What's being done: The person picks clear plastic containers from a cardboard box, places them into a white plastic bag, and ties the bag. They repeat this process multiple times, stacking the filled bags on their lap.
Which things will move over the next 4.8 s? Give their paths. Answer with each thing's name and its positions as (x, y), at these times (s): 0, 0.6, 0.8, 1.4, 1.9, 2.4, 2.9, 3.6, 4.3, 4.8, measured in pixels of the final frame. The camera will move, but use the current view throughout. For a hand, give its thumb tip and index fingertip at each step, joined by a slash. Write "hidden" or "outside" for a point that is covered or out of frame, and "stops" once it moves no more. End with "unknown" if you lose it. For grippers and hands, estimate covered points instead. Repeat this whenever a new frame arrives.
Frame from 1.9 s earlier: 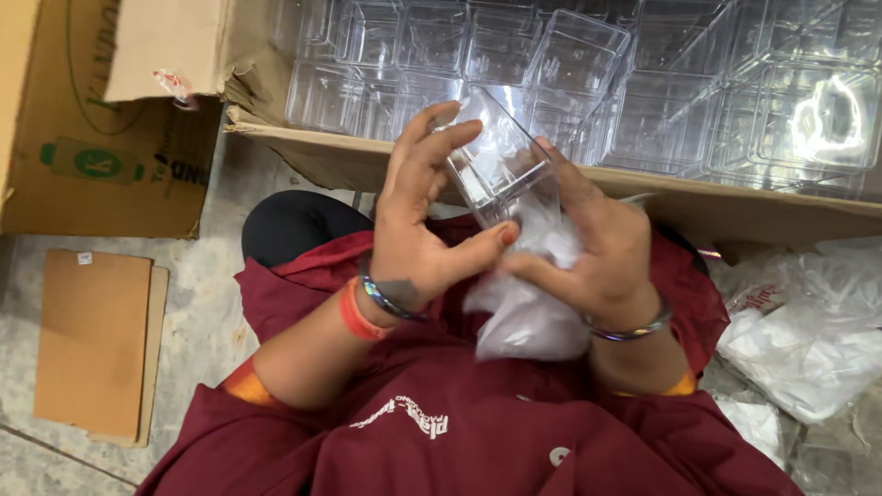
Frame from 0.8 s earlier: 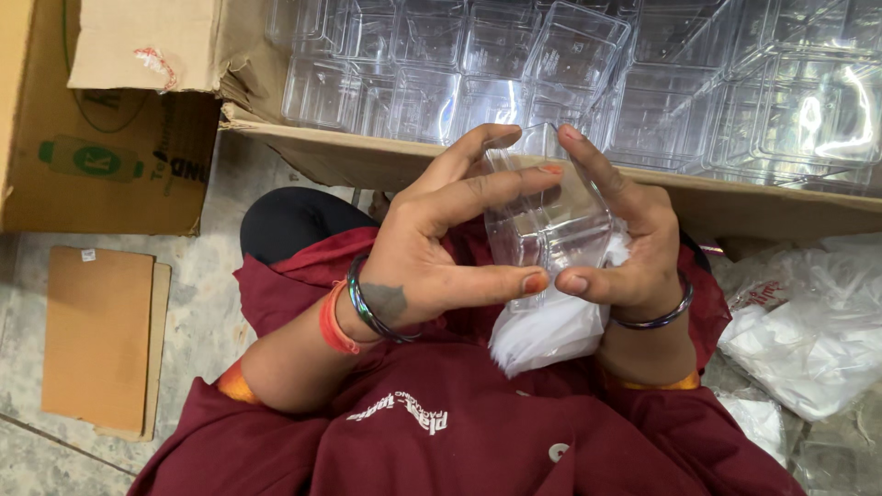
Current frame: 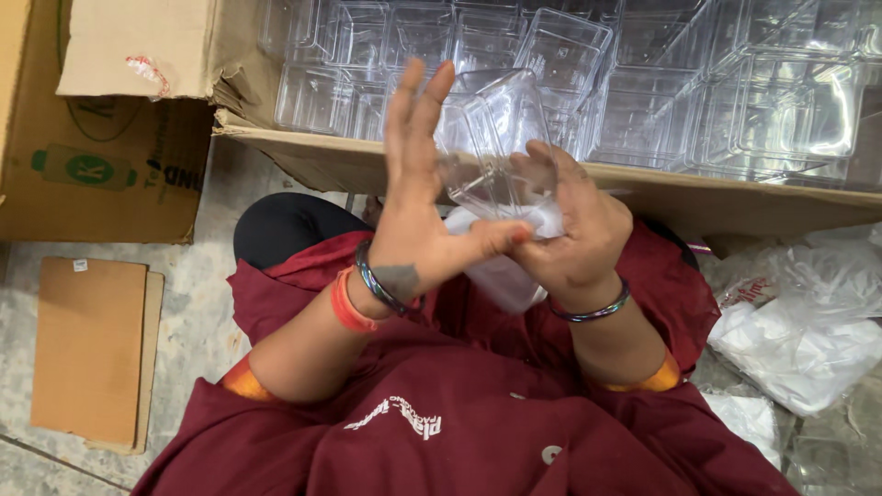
clear plastic container: (496, 142) (534, 183) (537, 181) (537, 182) (558, 173) (564, 174) (572, 172) (568, 161) (518, 130) (546, 145)
white plastic bag bundle: (506, 262) (547, 296) (554, 293) (546, 296) (555, 292) (552, 295) (555, 290) (552, 295) (510, 270) (537, 289)
left hand: (513, 218)/(442, 84) (507, 273)/(497, 104) (514, 275)/(502, 104) (510, 277)/(501, 104) (533, 254)/(508, 91) (535, 249)/(512, 104) (553, 250)/(545, 137) (559, 248)/(516, 103) (460, 121)/(463, 67) (537, 237)/(490, 88)
right hand: (481, 219)/(539, 137) (520, 265)/(571, 125) (522, 265)/(574, 123) (523, 264)/(571, 136) (532, 266)/(590, 102) (589, 254)/(598, 110) (602, 246)/(616, 107) (570, 246)/(599, 115) (486, 208)/(575, 116) (515, 229)/(591, 121)

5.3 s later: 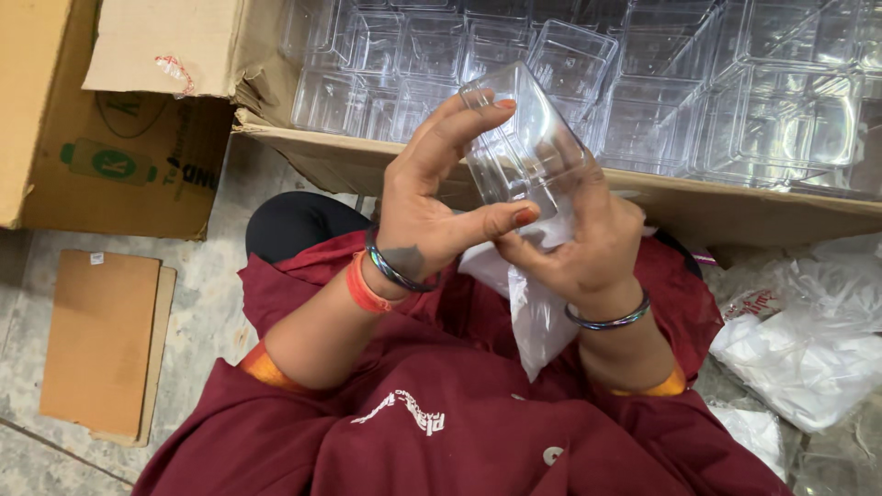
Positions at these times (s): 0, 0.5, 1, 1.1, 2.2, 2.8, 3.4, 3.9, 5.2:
clear plastic container: (524, 145) (532, 132) (550, 172) (550, 178) (557, 164) (574, 158) (561, 162) (530, 125) (474, 226)
white plastic bag bundle: (531, 296) (528, 286) (551, 305) (549, 305) (546, 296) (546, 292) (548, 289) (521, 278) (531, 287)
left hand: (528, 221)/(501, 125) (516, 166)/(485, 75) (528, 226)/(522, 127) (528, 232)/(530, 131) (543, 216)/(530, 112) (546, 234)/(501, 75) (547, 217)/(543, 126) (529, 158)/(504, 82) (474, 195)/(444, 178)
right hand: (490, 230)/(564, 128) (505, 202)/(586, 123) (570, 255)/(597, 118) (568, 251)/(595, 117) (565, 242)/(592, 125) (598, 239)/(618, 120) (570, 241)/(594, 121) (496, 221)/(570, 120) (502, 233)/(506, 221)

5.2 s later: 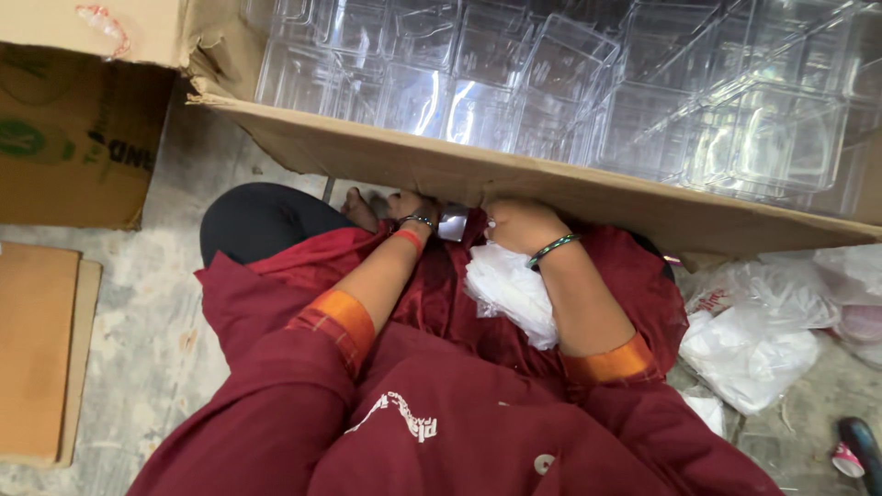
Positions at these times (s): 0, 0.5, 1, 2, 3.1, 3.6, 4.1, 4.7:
white plastic bag bundle: (513, 289) (589, 315) (610, 308) (621, 301) (526, 304) (528, 306) (517, 310) (526, 302)
clear plastic container: (411, 105) (411, 105) (406, 124) (479, 67) (399, 27) hidden hidden hidden
clear plastic container: (492, 41) (492, 41) (492, 41) (492, 41) (492, 41) (492, 41) (491, 40) (447, 233)
left hand: (452, 191)/(420, 171) (424, 57)/(411, 54) (420, 139)/(403, 91) (475, 56)/(463, 7) (428, 79)/outside (489, 96)/outside (493, 22)/(467, 41) (424, 229)/(417, 199)
right hand: (485, 234)/(489, 221) (558, 255)/(534, 261) (559, 257)/(534, 263) (571, 253)/(544, 257) (506, 237)/(498, 222) (507, 237)/(498, 229) (502, 241)/(497, 236) (512, 233)/(504, 222)

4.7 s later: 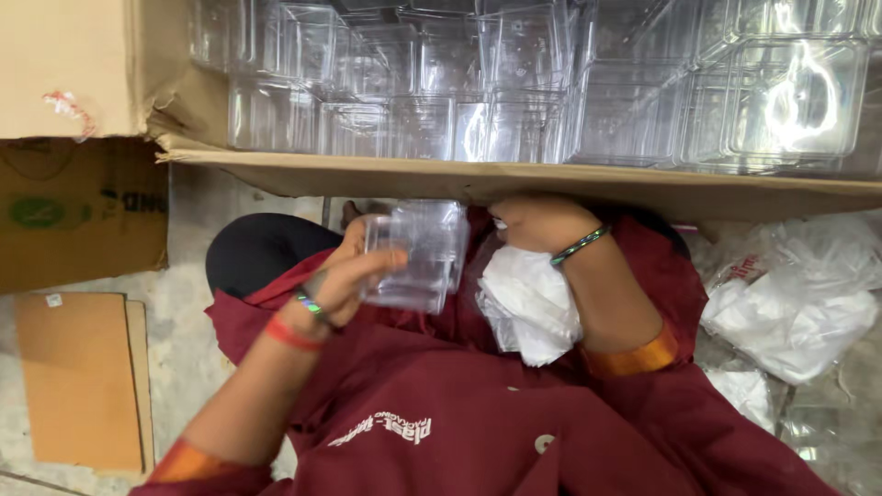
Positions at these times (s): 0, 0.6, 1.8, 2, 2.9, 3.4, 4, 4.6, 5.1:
white plastic bag bundle: (526, 300) (528, 294) (520, 294) (519, 294) (527, 296) (526, 315) (543, 298) (543, 300) (529, 402)
clear plastic container: (409, 263) (444, 246) stops
clear plastic container: hidden hidden (368, 23) (337, 29) (370, 148) (456, 239) (482, 231) stops
clear plastic container: hidden hidden hidden hidden hidden hidden (302, 84) (334, 161) (483, 174)
left hand: (398, 252)/(394, 216) (228, 22)/outside (389, 12)/(340, 9) (353, 18)/(312, 35) (314, 196)/(314, 74) (438, 237)/(393, 186) (318, 118)/(253, 62) (333, 300)/(287, 150) (481, 368)/(489, 252)
right hand: (504, 231)/(496, 219) (506, 232)/(500, 218) (498, 233)/(492, 222) (495, 240)/(493, 230) (501, 236)/(494, 219) (476, 222)/(459, 227) (497, 229)/(492, 220) (520, 230)/(522, 212) (557, 355)/(553, 311)

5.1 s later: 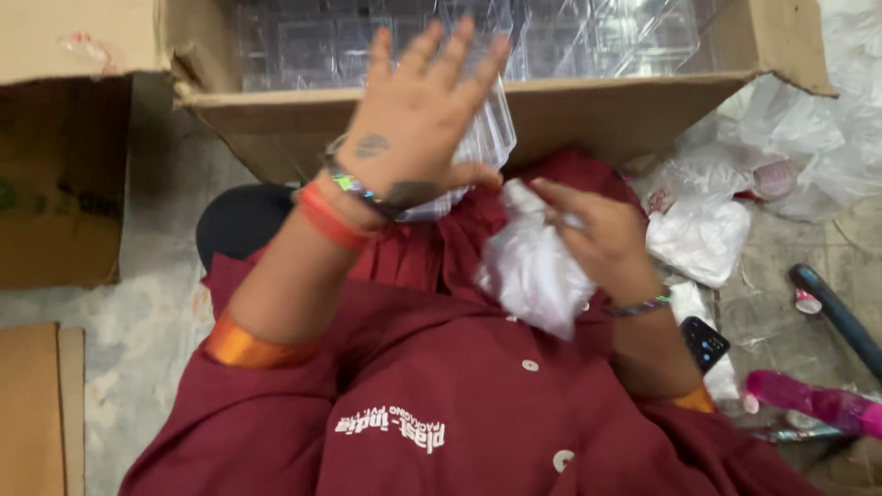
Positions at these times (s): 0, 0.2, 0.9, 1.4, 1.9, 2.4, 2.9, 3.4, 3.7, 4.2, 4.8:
white plastic bag bundle: (535, 265) (687, 366) (783, 377) (838, 492) (689, 360) (625, 359) (615, 357) (631, 376) (757, 354) (699, 281) (714, 288)
clear plastic container: (462, 110) (478, 124) (478, 124) (478, 124) (478, 124) (478, 124) (478, 124) (478, 124) (478, 124) (531, 158) (592, 198)
left hand: (507, 177)/(517, 29) (468, 282)/(406, 91) (623, 161)/outside (667, 465)/(754, 190) (669, 484)/(599, 289) (574, 315)/(571, 314) (572, 319)/(565, 322) (580, 327)/(574, 331) (581, 311)/(572, 277) (665, 231)/(708, 169) (606, 229)/(618, 180)
right hand: (550, 214)/(541, 179) (649, 295)/(651, 247) (450, 265)/(429, 227) (614, 430)/(633, 414) (682, 285)/(704, 260) (649, 322)/(639, 287) (626, 313)/(615, 310) (681, 332)/(647, 338) (781, 295)/(848, 300) (699, 233)/(696, 221) (761, 247)/(768, 229)

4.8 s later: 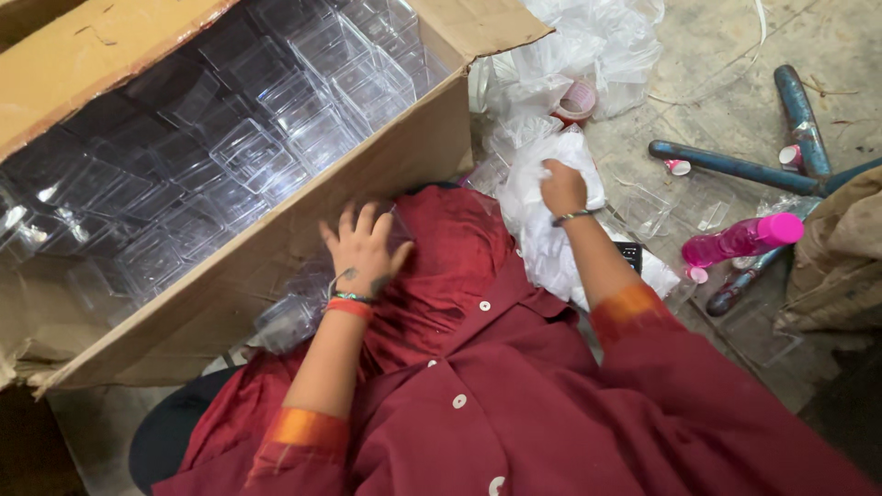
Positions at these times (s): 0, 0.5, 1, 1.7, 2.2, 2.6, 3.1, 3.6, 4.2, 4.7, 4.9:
white plastic bag bundle: (540, 220) (469, 280) (416, 325) (416, 301) (408, 306) (412, 323) (427, 322) (433, 348) (424, 341) (436, 348) (424, 352)
clear plastic container: (386, 231) (354, 238) stops
left hand: (410, 245)/(388, 210) (428, 293)/(422, 280) (387, 353)/(382, 346) (321, 342)/(333, 343) (291, 348)/(292, 349) (375, 354)/(359, 321) (344, 369)/(354, 336) (367, 382)/(366, 361) (344, 364)/(345, 369) (359, 343)/(364, 347) (338, 345)/(337, 321)
right hand: (543, 173)/(539, 156) (470, 252)/(465, 250) (429, 309)/(420, 300) (439, 236)/(436, 249) (449, 225)/(432, 226) (398, 329)/(394, 317) (403, 364)/(385, 337) (412, 357)/(412, 343) (384, 387)/(365, 349) (386, 344)/(375, 338) (383, 332)/(380, 340)

